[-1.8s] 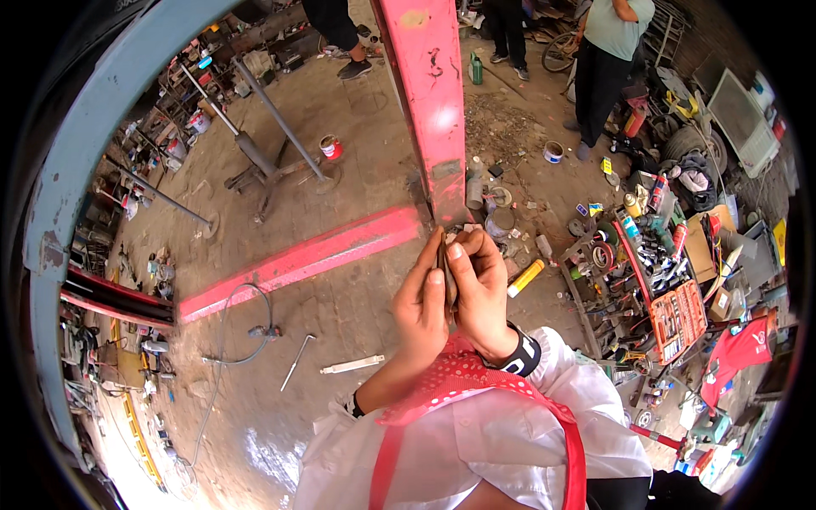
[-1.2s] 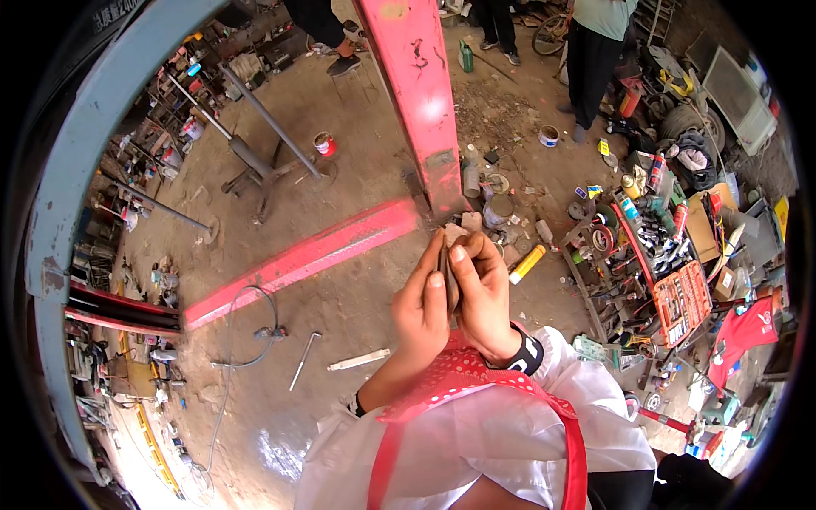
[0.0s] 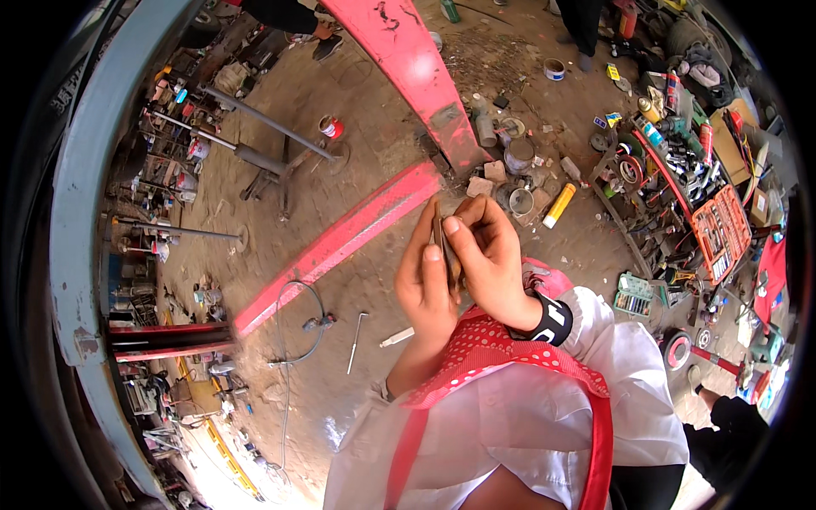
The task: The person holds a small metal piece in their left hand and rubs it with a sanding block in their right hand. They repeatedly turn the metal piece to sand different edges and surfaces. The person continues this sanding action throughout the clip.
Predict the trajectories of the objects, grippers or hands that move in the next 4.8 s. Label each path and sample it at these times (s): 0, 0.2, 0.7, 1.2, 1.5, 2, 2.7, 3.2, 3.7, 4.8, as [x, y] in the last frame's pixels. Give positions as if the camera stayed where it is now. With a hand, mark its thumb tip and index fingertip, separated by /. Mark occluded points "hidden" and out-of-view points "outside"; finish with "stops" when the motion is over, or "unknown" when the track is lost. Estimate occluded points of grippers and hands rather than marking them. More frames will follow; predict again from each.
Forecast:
folded sandpaper block: [451, 258] [454, 260] [457, 263] [457, 268] [456, 268] [459, 261] [460, 259] [460, 260] [493, 220] [460, 266]
left hand: [425, 247]/[427, 206] [433, 249]/[429, 207] [434, 251]/[431, 210] [436, 254]/[431, 211] [436, 256]/[430, 211] [437, 254]/[430, 209] [439, 246]/[432, 204] [438, 248]/[435, 206] [427, 247]/[442, 207] [440, 260]/[433, 216]
right hand: [451, 220]/[460, 229] [453, 223]/[463, 232] [456, 223]/[468, 235] [457, 228]/[471, 238] [455, 231]/[470, 240] [458, 224]/[467, 232] [460, 222]/[474, 233] [459, 224]/[474, 233] [496, 185]/[495, 202] [458, 233]/[471, 237]

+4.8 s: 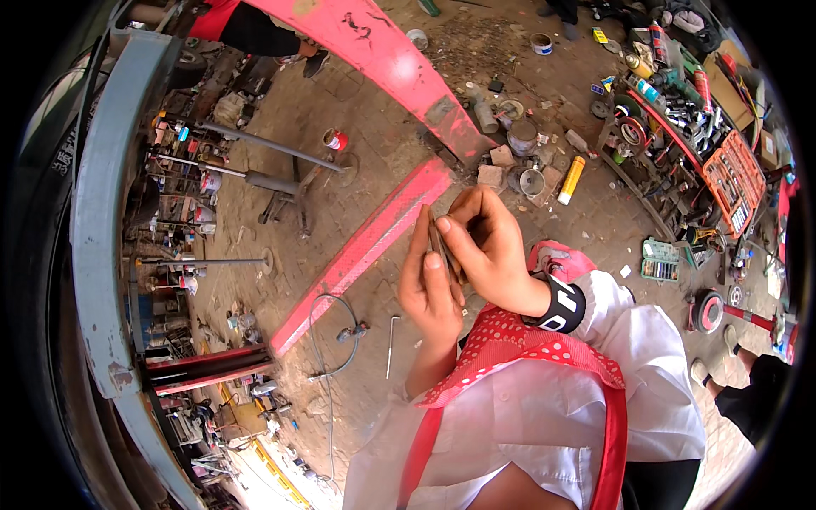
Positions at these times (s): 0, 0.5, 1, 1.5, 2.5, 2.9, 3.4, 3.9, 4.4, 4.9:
small flat metal piece: [437, 246] [437, 244] [433, 239] [397, 288] [366, 380] [353, 372] [367, 361] [376, 360] stops
folded sandpaper block: [451, 258] [451, 256] [446, 248] [420, 267] [380, 363] [358, 360] [375, 352] [381, 352] stops
left hand: [429, 255]/[420, 213] [425, 250]/[419, 212] [424, 247]/[421, 209] [374, 297]/[390, 254] [348, 385]/[361, 350] [337, 378]/[344, 345] [355, 367]/[359, 335] [364, 366]/[367, 333] stops
right hand: [444, 226]/[459, 228] [442, 222]/[459, 225] [438, 209]/[452, 212] [411, 231]/[414, 249] [373, 344]/[367, 354] [355, 364]/[356, 355] [370, 347]/[381, 352] [375, 345]/[388, 349] stops

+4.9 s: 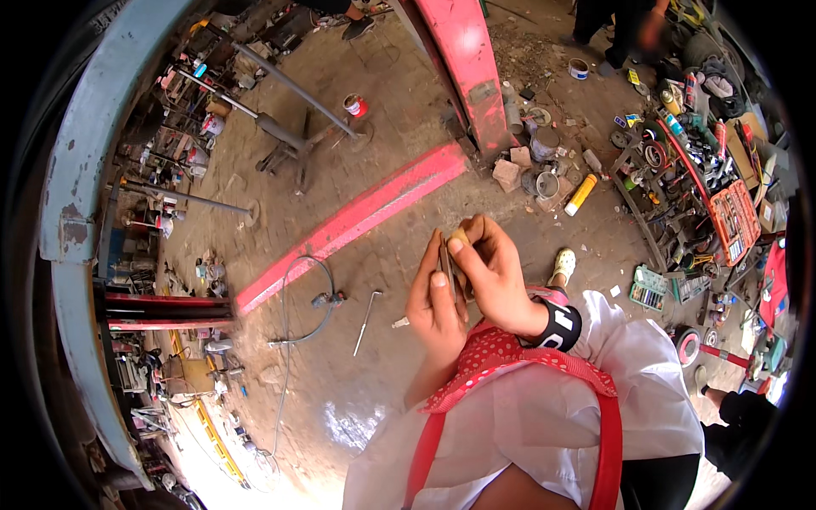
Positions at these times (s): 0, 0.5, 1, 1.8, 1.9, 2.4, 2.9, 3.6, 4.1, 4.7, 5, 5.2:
small flat metal piece: [446, 269] [450, 269] [453, 272] [470, 282] [470, 282] [477, 285] [474, 279] [422, 270] [396, 280] [411, 284] [408, 295] [406, 308]
folded sandpaper block: [458, 252] [461, 252] [464, 259] [482, 264] [482, 267] [491, 269] [487, 267] [495, 250] [483, 292] [471, 307] [467, 264] [464, 276]
left hand: [432, 273]/[434, 238] [437, 272]/[439, 237] [441, 277]/[444, 241] [454, 286]/[460, 247] [456, 286]/[461, 247] [462, 292]/[467, 249] [458, 282]/[463, 242] [393, 268]/[424, 219] [361, 278]/[403, 226] [381, 280]/[419, 236] [379, 291]/[418, 250] [379, 296]/[414, 262]
right hand: [454, 246]/[464, 254] [457, 246]/[469, 254] [462, 247]/[472, 253] [476, 256]/[487, 260] [478, 261]/[489, 266] [487, 260]/[498, 264] [482, 259]/[494, 262] [492, 231]/[494, 239] [481, 277]/[490, 267] [458, 314]/[466, 296] [462, 248]/[471, 240] [461, 235]/[458, 248]

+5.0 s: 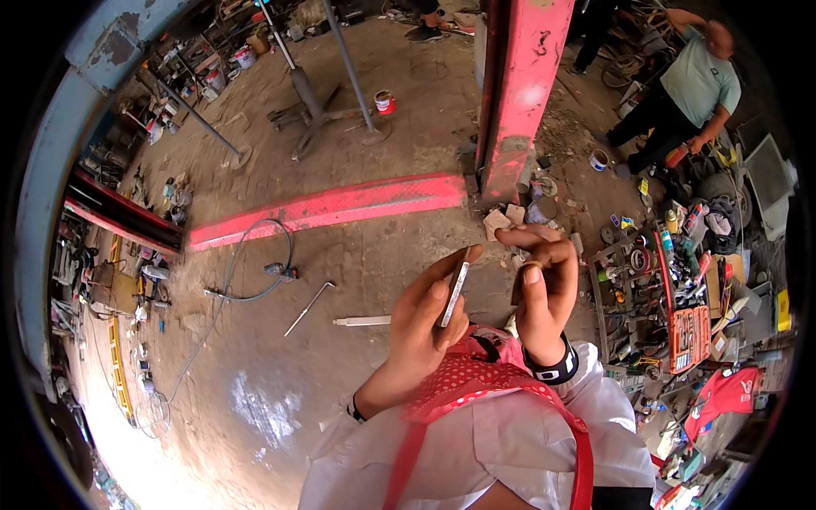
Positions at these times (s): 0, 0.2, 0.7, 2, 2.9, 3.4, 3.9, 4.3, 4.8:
small flat metal piece: [454, 292] [445, 303] [434, 309] [458, 313] [459, 307] [439, 292] [428, 282] [437, 287] [437, 285]
folded sandpaper block: [522, 282] [505, 293] [477, 306] [472, 319] [470, 306] [463, 285] [450, 302] [452, 308] [456, 312]
left hand: [435, 278]/[472, 255] [430, 282]/[463, 264] [418, 290]/[441, 274] [445, 297]/[443, 288] [446, 291]/[446, 282] [419, 276]/[430, 269] [406, 261]/[416, 257] [419, 265]/[424, 263] [420, 267]/[429, 265]
right hand: [527, 267]/[529, 263] [520, 257]/[508, 266] [479, 273]/[471, 294] [466, 311]/[481, 306] [463, 290]/[479, 288] [463, 262]/[466, 268] [450, 285]/[456, 288] [449, 291]/[458, 294] [451, 295]/[463, 298]

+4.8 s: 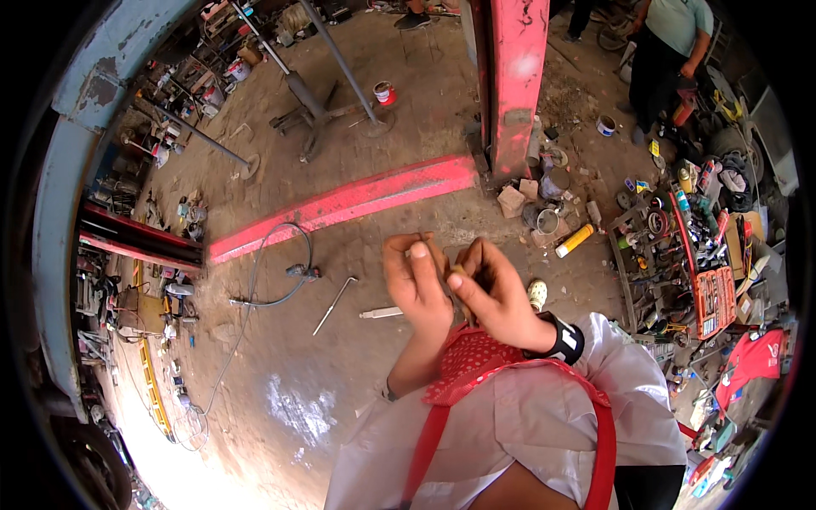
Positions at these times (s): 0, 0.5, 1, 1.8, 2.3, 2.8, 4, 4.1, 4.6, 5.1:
small flat metal piece: [439, 265] [440, 266] [440, 263] [438, 272] [445, 277] [440, 278] [440, 281] [445, 281] [440, 278] [437, 276]
folded sandpaper block: [460, 291] [454, 277] [455, 278] [454, 285] [454, 269] [454, 291] [453, 293] [453, 276] [453, 293] [447, 280]
left hand: [419, 248]/[429, 246] [417, 245]/[423, 241] [419, 247]/[425, 243] [420, 255]/[426, 248] [423, 259]/[428, 253] [418, 263]/[425, 255] [420, 266]/[425, 259] [420, 268]/[427, 261] [419, 263]/[427, 259] [415, 260]/[423, 253]
right hand: [454, 274]/[467, 276] [448, 262]/[463, 265] [446, 255]/[461, 256] [444, 261]/[461, 264] [443, 259]/[459, 261] [443, 268]/[460, 269] [442, 269]/[460, 270] [440, 261]/[458, 261] [439, 269]/[457, 268] [434, 259]/[453, 260]

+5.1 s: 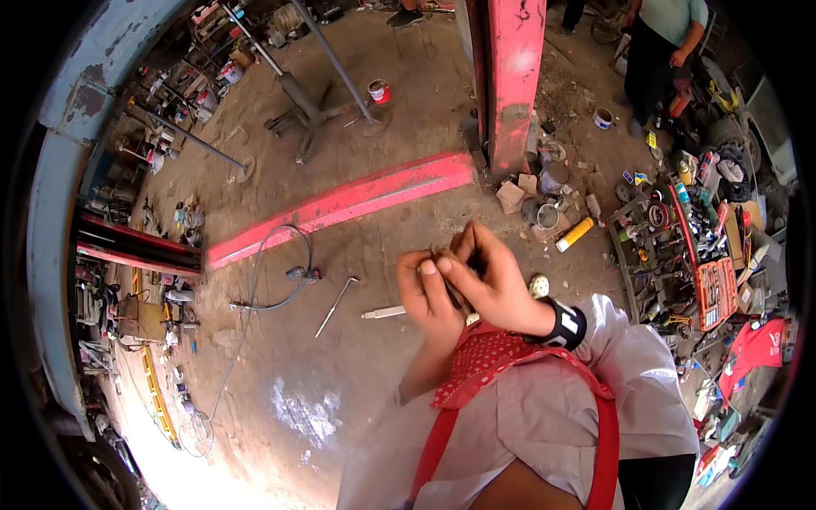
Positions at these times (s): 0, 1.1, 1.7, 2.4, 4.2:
small flat metal piece: [447, 280] [435, 267] [450, 275] stops
folded sandpaper block: [459, 284] [455, 294] [476, 282] [478, 266] [475, 276]
left hand: [425, 265]/[433, 257] [409, 245]/[428, 243] [433, 252]/[446, 255] stops
right hand: [445, 263]/[464, 264] [448, 294]/[460, 289] [457, 286]/[469, 285] [455, 276]/[476, 279] [455, 276]/[473, 277]

